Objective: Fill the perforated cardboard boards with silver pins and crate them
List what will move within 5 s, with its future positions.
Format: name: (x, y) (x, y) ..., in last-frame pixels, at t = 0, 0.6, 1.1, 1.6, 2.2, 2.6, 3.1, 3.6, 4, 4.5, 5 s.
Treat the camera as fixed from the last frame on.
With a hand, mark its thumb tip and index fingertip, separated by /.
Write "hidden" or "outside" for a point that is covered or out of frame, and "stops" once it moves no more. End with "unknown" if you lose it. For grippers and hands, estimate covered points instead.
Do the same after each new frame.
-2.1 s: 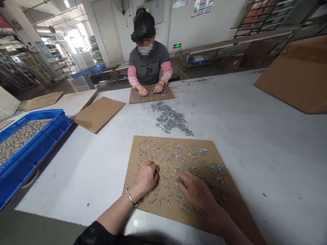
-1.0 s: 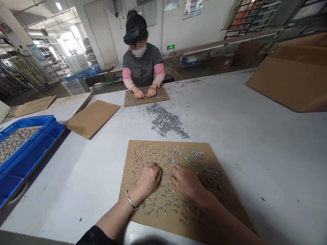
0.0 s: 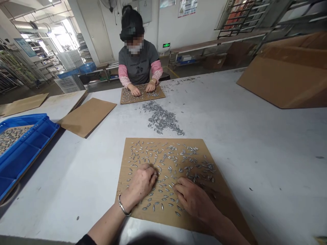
left hand: (154, 174)/(158, 177) (168, 170)/(169, 173) (166, 167)/(167, 170) (144, 175)/(145, 178) (152, 193)/(155, 199) (155, 193)/(158, 196) (158, 175)/(162, 180) (162, 175)/(165, 176) (161, 164)/(164, 169) (165, 168)/(165, 169) (165, 168)/(166, 168)
right hand: (178, 190)/(178, 199) (180, 170)/(179, 174) (186, 183)/(190, 192) (181, 186)/(181, 193) (178, 186)/(179, 192) (177, 185)/(178, 192) (176, 173)/(176, 179) (174, 171)/(173, 175) (175, 165)/(176, 171) (178, 166)/(177, 169) (173, 165)/(172, 169)

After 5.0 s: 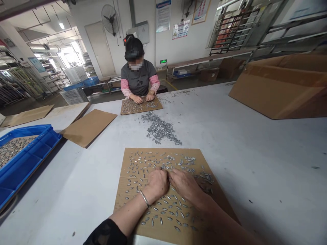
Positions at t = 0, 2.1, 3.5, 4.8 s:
left hand: (164, 179)/(165, 179) (160, 166)/(161, 169) (157, 165)/(158, 166) (146, 171)/(146, 176)
right hand: (172, 176)/(172, 180) (170, 166)/(171, 171) (170, 169)/(171, 174) (166, 169)/(167, 173)

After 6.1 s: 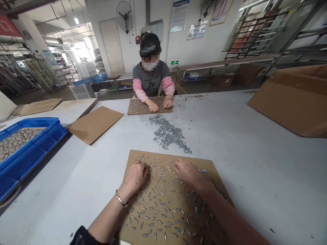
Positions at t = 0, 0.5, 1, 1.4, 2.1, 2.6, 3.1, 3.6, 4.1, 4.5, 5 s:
left hand: (144, 169)/(146, 173) (133, 175)/(135, 181) (134, 176)/(137, 182) (131, 175)/(133, 181) (135, 178)/(137, 185) (136, 179)/(138, 185) (139, 184)/(141, 191) (137, 182)/(140, 187) (138, 184)/(141, 189) (138, 184)/(141, 189) (135, 181)/(135, 188)
right hand: (175, 166)/(177, 171) (172, 164)/(171, 167) (169, 161)/(169, 165) (183, 166)/(183, 172) (174, 159)/(174, 162) (172, 156)/(174, 161) (173, 172)/(176, 176) (186, 169)/(187, 174) (180, 169)/(180, 174) (177, 168)/(179, 173) (187, 165)/(186, 169)

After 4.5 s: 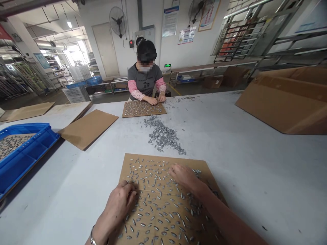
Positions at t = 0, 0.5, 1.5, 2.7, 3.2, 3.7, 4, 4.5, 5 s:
left hand: (133, 190)/(136, 196) (130, 188)/(131, 195) (130, 189)/(130, 197) (130, 191)/(130, 198) (133, 190)/(135, 196) (136, 193)/(140, 197) (133, 195)/(137, 199) (130, 198)/(131, 205) (131, 197)/(132, 204)
right hand: (172, 170)/(174, 176) (182, 167)/(181, 171) (175, 165)/(175, 168) (174, 167)/(174, 171) unknown

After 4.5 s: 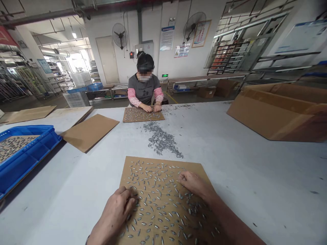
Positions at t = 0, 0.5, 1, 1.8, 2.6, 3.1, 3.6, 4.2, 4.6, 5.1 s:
right hand: (184, 180)/(183, 184) (174, 177)/(175, 183) (184, 183)/(184, 187) (179, 183)/(179, 188) (182, 185)/(183, 190) (176, 180)/(178, 186) (174, 178)/(172, 182) (199, 189)/(198, 194) (198, 197)/(195, 203) (186, 193)/(184, 199)

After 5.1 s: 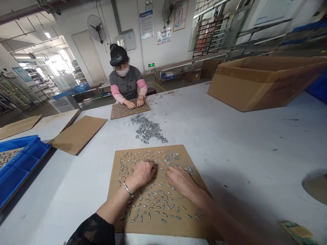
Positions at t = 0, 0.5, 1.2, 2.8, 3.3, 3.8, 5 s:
small pinch of silver pins: hidden hidden (165, 141) (165, 141) (164, 135) (191, 169) (169, 153)
left hand: (153, 169)/(154, 172) (153, 159)/(155, 163) (162, 155)/(165, 156) (146, 156)/(146, 159) (146, 152)/(147, 155) (158, 152)/(160, 154) (160, 153)/(162, 154)
right hand: (171, 175)/(169, 180) (179, 162)/(176, 165) (183, 157)/(178, 155) (184, 155)/(179, 157) (166, 137)/(163, 138) (193, 169)/(192, 173) (171, 156)/(170, 159)

